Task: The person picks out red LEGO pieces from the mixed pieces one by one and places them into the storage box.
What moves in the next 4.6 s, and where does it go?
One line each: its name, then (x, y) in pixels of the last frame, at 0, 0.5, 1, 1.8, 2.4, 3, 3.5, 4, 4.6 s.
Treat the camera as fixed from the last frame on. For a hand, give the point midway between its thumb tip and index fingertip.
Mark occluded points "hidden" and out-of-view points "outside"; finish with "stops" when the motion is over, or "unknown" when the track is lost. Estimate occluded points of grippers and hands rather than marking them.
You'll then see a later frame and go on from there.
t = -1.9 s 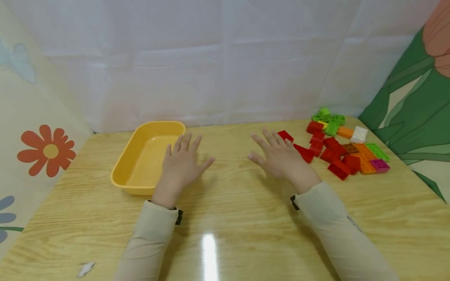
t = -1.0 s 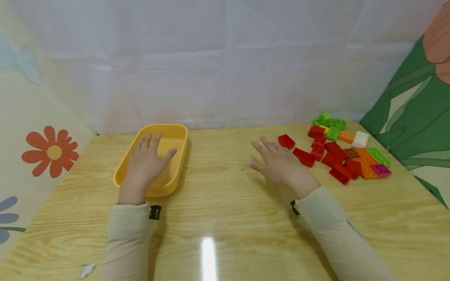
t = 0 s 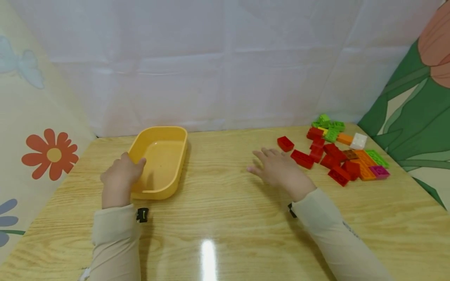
yellow plastic storage box: (157, 162) (166, 160) (179, 159) (192, 157) (203, 156) (218, 155) (223, 155) stops
left hand: (143, 158) (146, 157) (157, 155) (172, 157) (182, 162) (201, 155) (205, 153) (204, 152) (202, 151)
right hand: (259, 160) (260, 160) (262, 161) (261, 163) (263, 160) (265, 159) (272, 152) (280, 148) (286, 139)

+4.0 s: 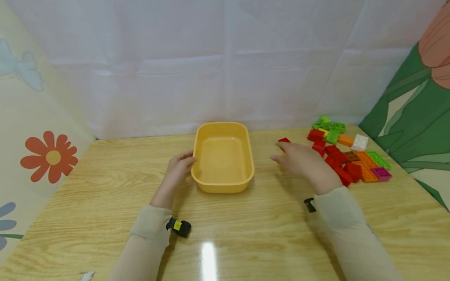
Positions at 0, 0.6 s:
right hand: (281, 149) (288, 140)

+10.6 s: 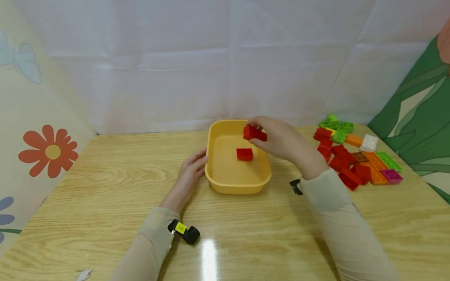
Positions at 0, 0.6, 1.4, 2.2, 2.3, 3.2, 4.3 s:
long red LEGO brick: (255, 133) (248, 147) (244, 162) (246, 169) (246, 170) stops
right hand: (258, 135) (253, 150) (251, 165) (254, 168) (253, 169) (251, 164) (261, 139)

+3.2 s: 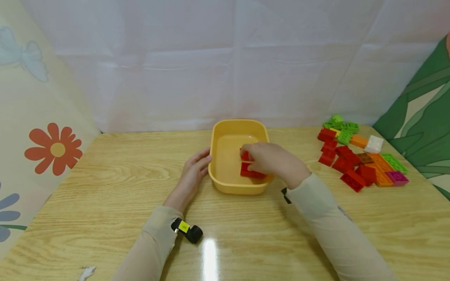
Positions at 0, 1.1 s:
right hand: (254, 164) (264, 139)

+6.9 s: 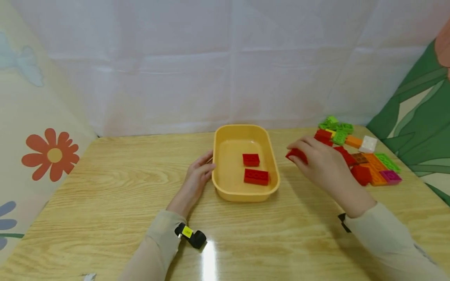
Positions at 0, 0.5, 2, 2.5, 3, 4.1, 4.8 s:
red LEGO brick: (296, 155) (283, 152) (253, 175) (257, 181) (257, 181) (248, 188) (248, 188)
right hand: (298, 155) (284, 151) (259, 176) (263, 181) (263, 181) (272, 170) (296, 155)

